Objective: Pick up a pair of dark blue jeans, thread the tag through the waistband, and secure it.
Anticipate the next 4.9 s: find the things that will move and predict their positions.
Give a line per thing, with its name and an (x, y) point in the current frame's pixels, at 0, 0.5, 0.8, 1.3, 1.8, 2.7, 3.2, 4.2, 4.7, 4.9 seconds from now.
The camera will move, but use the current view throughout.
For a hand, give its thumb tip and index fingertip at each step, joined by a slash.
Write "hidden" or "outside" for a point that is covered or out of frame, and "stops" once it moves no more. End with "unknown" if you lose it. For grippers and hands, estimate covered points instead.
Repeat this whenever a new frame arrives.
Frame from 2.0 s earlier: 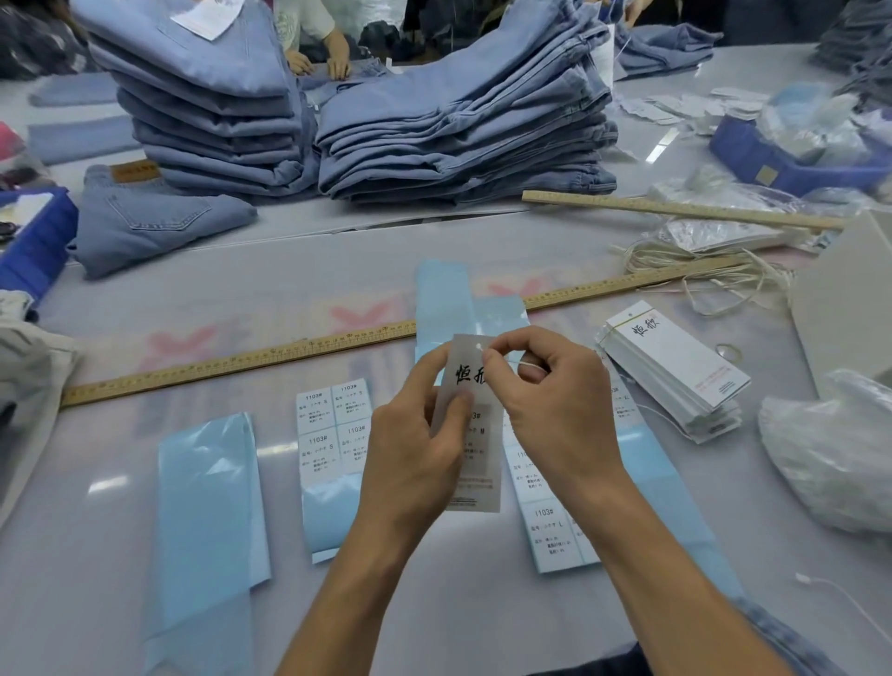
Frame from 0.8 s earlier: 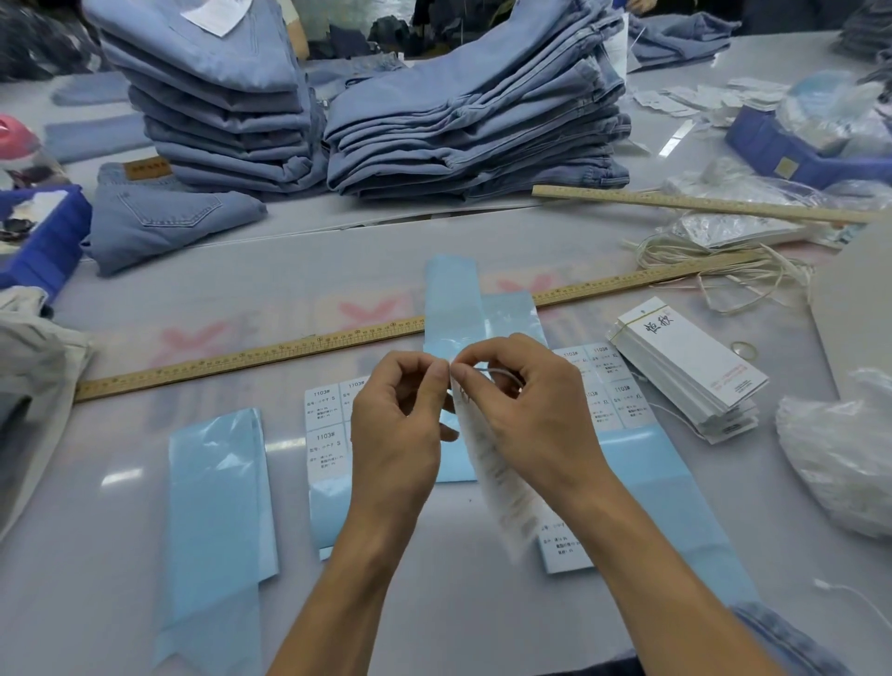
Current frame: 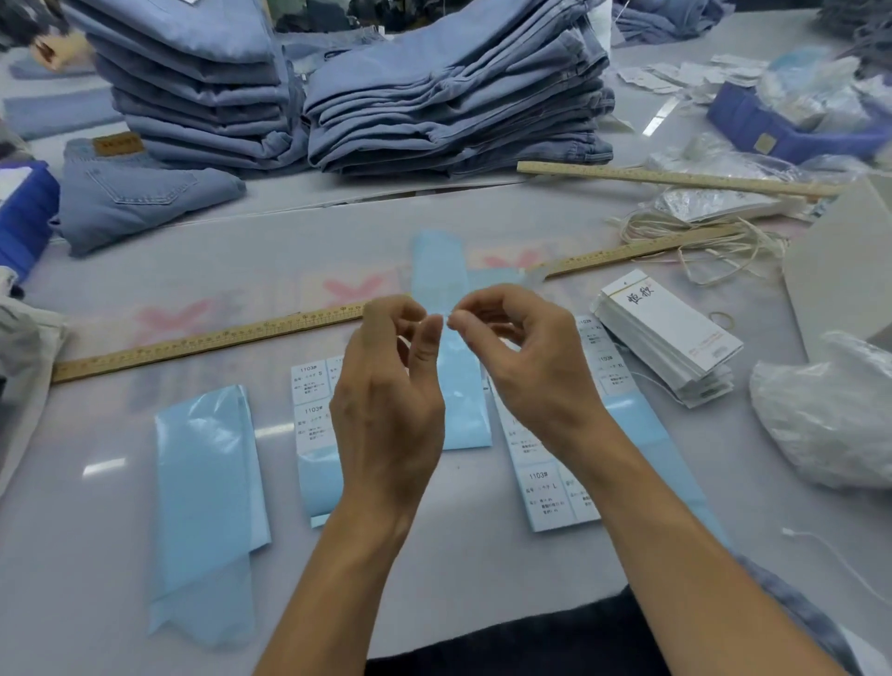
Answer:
white hang tag with size sticker: (634, 501) outside hidden hidden hidden outside hidden outside outside hidden
left hand: (428, 312)/(417, 317) (693, 517)/(680, 512) outside outside outside outside outside outside unknown
right hand: (457, 317)/(456, 315) outside outside outside outside outside outside outside outside unknown

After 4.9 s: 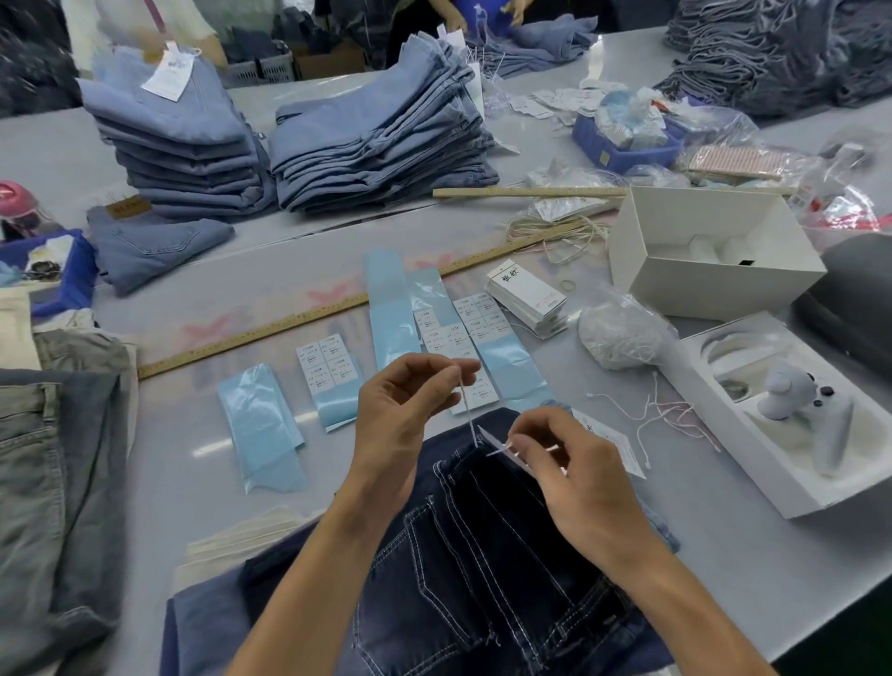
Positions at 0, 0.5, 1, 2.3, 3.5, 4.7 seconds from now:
white hang tag with size sticker: (519, 456) (531, 473) (532, 461) (548, 450) (484, 516) (383, 541)
white tag string: (470, 415) (510, 452) (510, 459) (513, 460) hidden hidden
folded gray-green trousers: (59, 516) (59, 516) (59, 516) (59, 516) (59, 516) outside
left hand: (459, 370)/(459, 364) (503, 434)/(512, 422) (506, 456)/(495, 439) (511, 460)/(493, 459) (438, 433)/(447, 415) outside
right hand: (513, 441)/(510, 442) (507, 467)/(503, 445) (525, 464)/(520, 449) (518, 465)/(512, 453) (494, 505)/(488, 460) (75, 629)/(68, 578)

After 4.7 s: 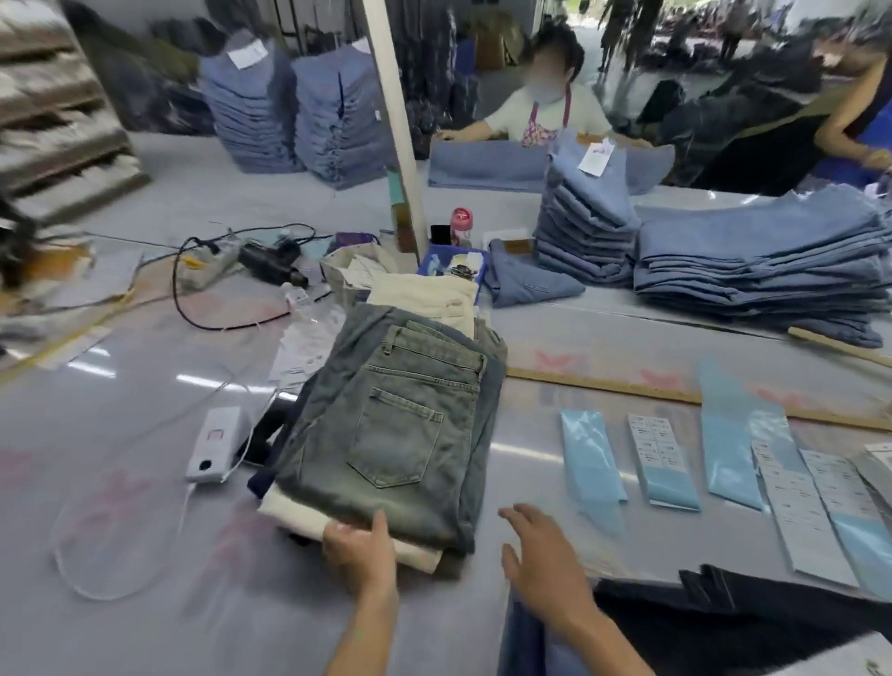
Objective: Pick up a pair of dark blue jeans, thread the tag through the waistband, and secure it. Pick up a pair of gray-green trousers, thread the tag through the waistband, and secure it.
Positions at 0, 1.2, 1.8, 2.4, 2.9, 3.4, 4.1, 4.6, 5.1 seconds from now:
folded gray-green trousers: (393, 425) (459, 472) outside outside outside outside outside outside outside
left hand: (391, 517)/(358, 521) (428, 437)/(428, 412) (705, 544)/(697, 512) unknown
right hand: (506, 544)/(500, 503) (607, 490)/(529, 476) outside unknown

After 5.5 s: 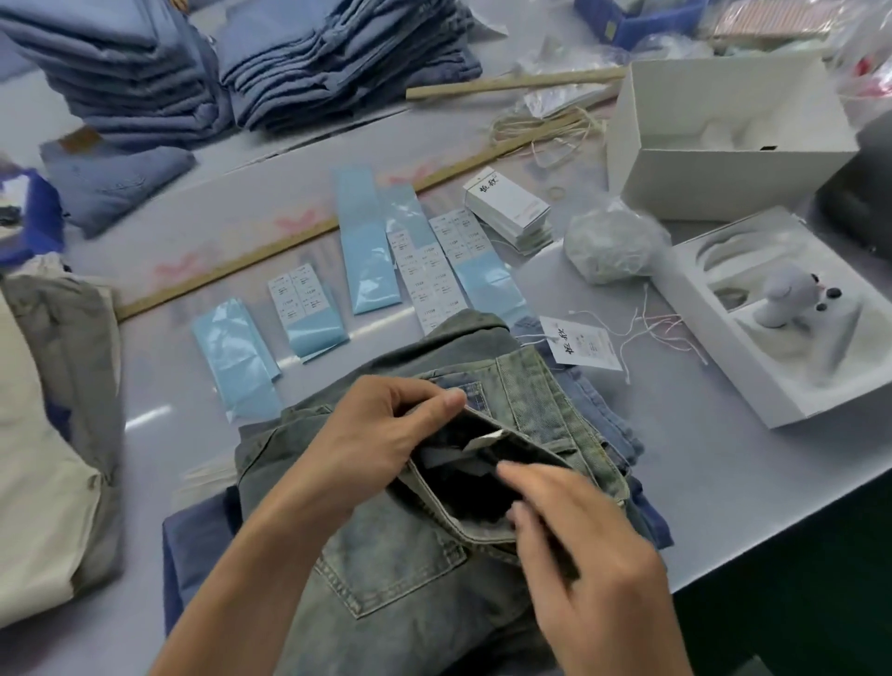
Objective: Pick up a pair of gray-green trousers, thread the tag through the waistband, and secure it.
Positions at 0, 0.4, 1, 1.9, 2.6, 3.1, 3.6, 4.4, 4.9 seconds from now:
folded gray-green trousers: (425, 523) (418, 520) (421, 522) (420, 520) (416, 475) stops
left hand: (464, 394)/(473, 417) (488, 443)/(474, 421) (480, 455)/(474, 422) (475, 468)/(468, 412) (443, 412)/(460, 392) unknown
right hand: (517, 501)/(504, 464) (501, 446)/(502, 438) (511, 463)/(505, 449) (519, 484)/(525, 474) (451, 372)/(472, 316) unknown

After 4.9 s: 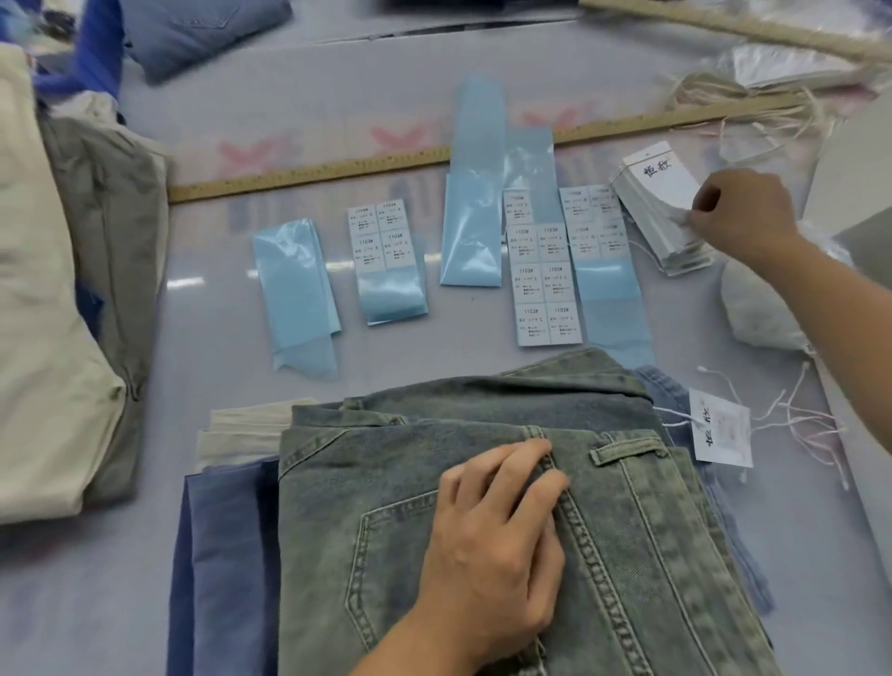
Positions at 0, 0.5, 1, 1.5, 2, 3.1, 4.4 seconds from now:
white hang tag with black characters: (668, 183) (670, 183) (669, 182) (667, 177) (665, 176) (661, 168) (663, 162)
left hand: (550, 513)/(563, 479) (549, 512)/(561, 478) (548, 516)/(559, 484) (610, 352)/(598, 353) (599, 360)/(587, 371) stops
right hand: (689, 217)/(700, 215) (710, 218)/(715, 203) (686, 229)/(700, 213) (717, 223)/(707, 220) (745, 198)/(728, 185) (692, 183)/(695, 181) (714, 152)/(714, 162)

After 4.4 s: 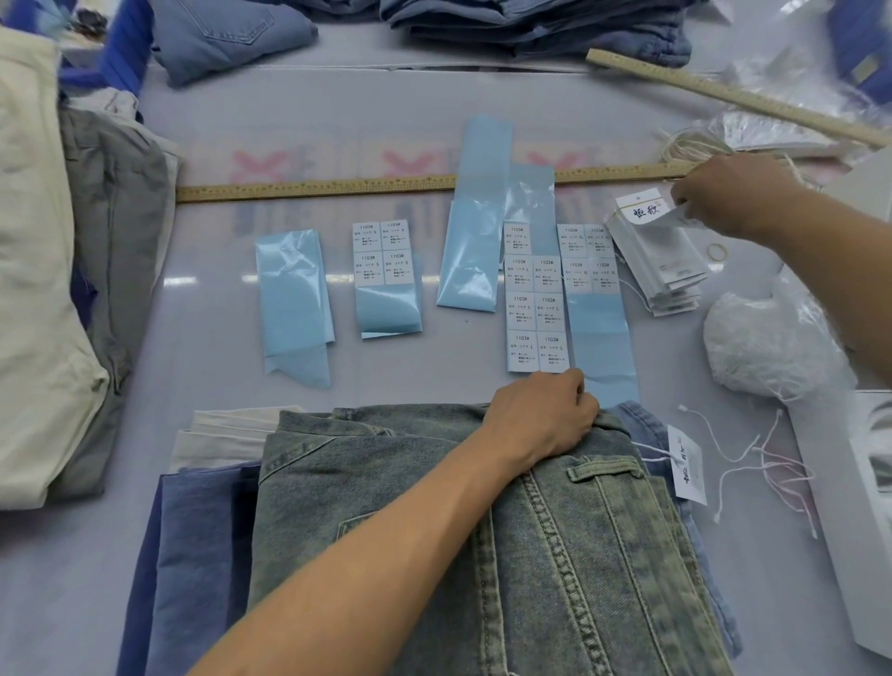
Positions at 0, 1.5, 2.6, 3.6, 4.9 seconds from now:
white hang tag with black characters: (655, 209) (466, 346) hidden (522, 321) (522, 321)
left hand: (586, 388)/(575, 395) (455, 340)/(438, 312) (513, 347)/(530, 303) (536, 325)/(534, 286) (509, 229)/(522, 214)
right hand: (703, 205)/(702, 214) (535, 312)/(530, 292) (513, 245)/(528, 229) (536, 233)/(537, 240) (549, 247)/(547, 220)

